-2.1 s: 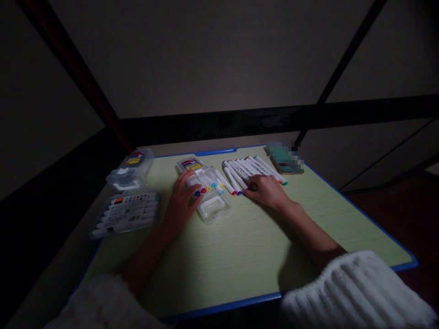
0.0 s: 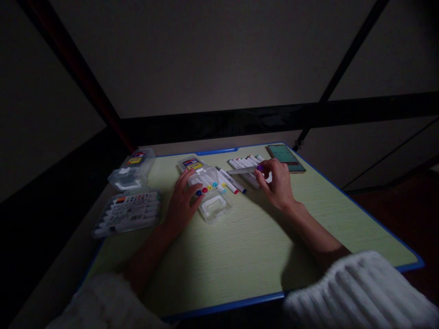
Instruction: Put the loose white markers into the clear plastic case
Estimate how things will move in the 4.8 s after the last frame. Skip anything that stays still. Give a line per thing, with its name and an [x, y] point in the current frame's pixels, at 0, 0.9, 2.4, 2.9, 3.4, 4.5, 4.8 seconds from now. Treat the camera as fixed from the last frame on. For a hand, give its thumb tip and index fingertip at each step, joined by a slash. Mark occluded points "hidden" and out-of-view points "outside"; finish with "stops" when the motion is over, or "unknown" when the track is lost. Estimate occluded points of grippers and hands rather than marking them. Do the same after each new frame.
white marker with purple cap: [245, 170] [259, 176] [239, 181] [236, 180] [236, 182] [211, 189] [209, 190]
left hand: [202, 193]/[203, 188] [202, 193]/[203, 188] [204, 193]/[206, 180] [204, 193]/[206, 179] [203, 193]/[205, 180] stops
right hand: [256, 172]/[257, 170] [275, 178]/[281, 172] [259, 186]/[263, 175] [256, 187]/[259, 175] [252, 190]/[253, 178] [226, 204]/[217, 198] [220, 206]/[214, 200]

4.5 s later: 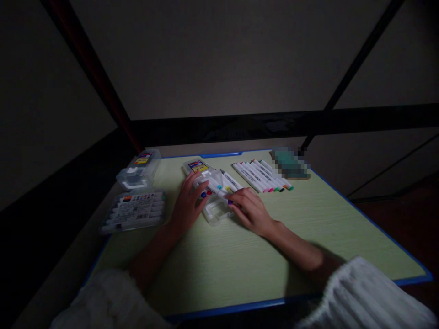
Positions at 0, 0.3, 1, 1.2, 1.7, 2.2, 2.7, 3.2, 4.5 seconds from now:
white marker with purple cap: [217, 191] [215, 192] [208, 191] [208, 191] [208, 190] [205, 188] [202, 184] stops
right hand: [231, 207]/[223, 199] [226, 208]/[220, 202] [223, 209]/[214, 200] [223, 209]/[215, 202] [229, 209]/[219, 207] [228, 208]/[215, 204] [226, 208]/[212, 200] [224, 209]/[213, 204] [220, 213]/[215, 212]

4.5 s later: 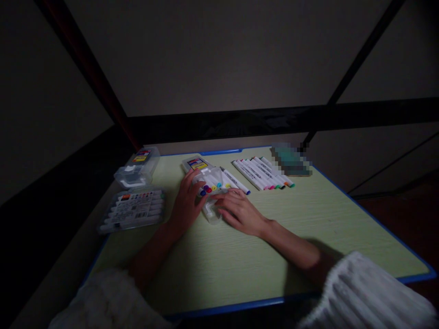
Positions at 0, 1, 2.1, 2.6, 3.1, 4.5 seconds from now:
right hand: [220, 212]/[214, 210] [216, 218]/[212, 208] [216, 218]/[212, 209] [220, 215]/[218, 215] [223, 211]/[222, 213] [236, 190]/[236, 193]

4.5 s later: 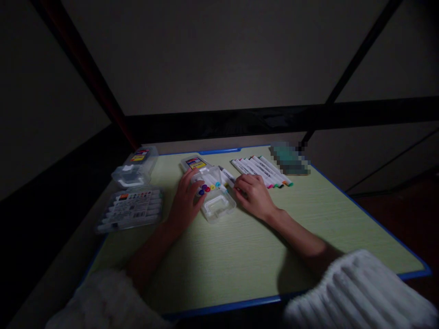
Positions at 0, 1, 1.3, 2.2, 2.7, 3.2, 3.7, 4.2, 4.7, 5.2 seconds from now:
white marker with green cap: [276, 169] [276, 169] [276, 169] [276, 169] [276, 169] [276, 169] [276, 169] [277, 163] [278, 161] [281, 157]
right hand: [235, 189]/[234, 192] [250, 183]/[248, 184] [262, 177]/[258, 178] [291, 176]/[289, 176] [284, 180]/[288, 180] [283, 182]/[289, 184] [285, 180]/[291, 182] [288, 169]/[289, 165] [286, 164]/[285, 160] [285, 161]/[287, 157]

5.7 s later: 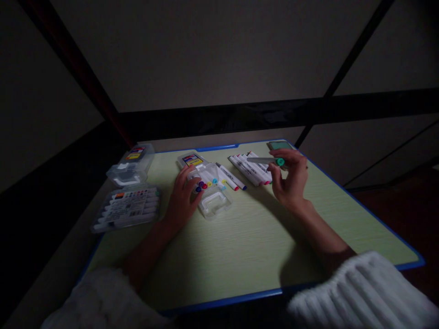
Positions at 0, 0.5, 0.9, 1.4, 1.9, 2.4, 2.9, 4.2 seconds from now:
white marker with green cap: [265, 161] [265, 163] [266, 169] [259, 177] [258, 181] [250, 185] [241, 181] [227, 184]
right hand: [270, 165]/[275, 158] [264, 168]/[269, 162] [264, 171]/[263, 166] [262, 179]/[259, 172] [262, 185]/[266, 174] [257, 193]/[257, 180] [251, 194]/[249, 181] [237, 197]/[228, 186]

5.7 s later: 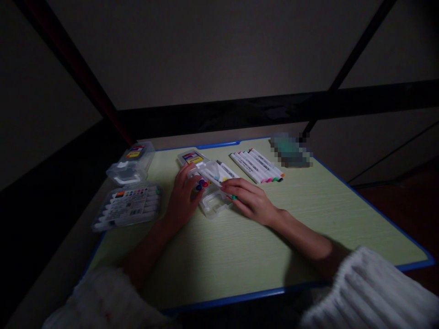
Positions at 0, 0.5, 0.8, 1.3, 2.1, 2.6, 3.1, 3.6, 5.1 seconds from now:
white marker with green cap: [219, 185] [217, 184] [217, 183] [217, 181] [216, 180] [215, 179] [206, 177] [200, 172] [199, 171]
right hand: [232, 201]/[220, 193] [231, 200]/[221, 192] [230, 200]/[222, 193] [230, 198]/[223, 190] [229, 196]/[221, 190] [227, 193]/[220, 189] [226, 191]/[219, 189] [226, 192]/[217, 190] [216, 202]/[211, 186]

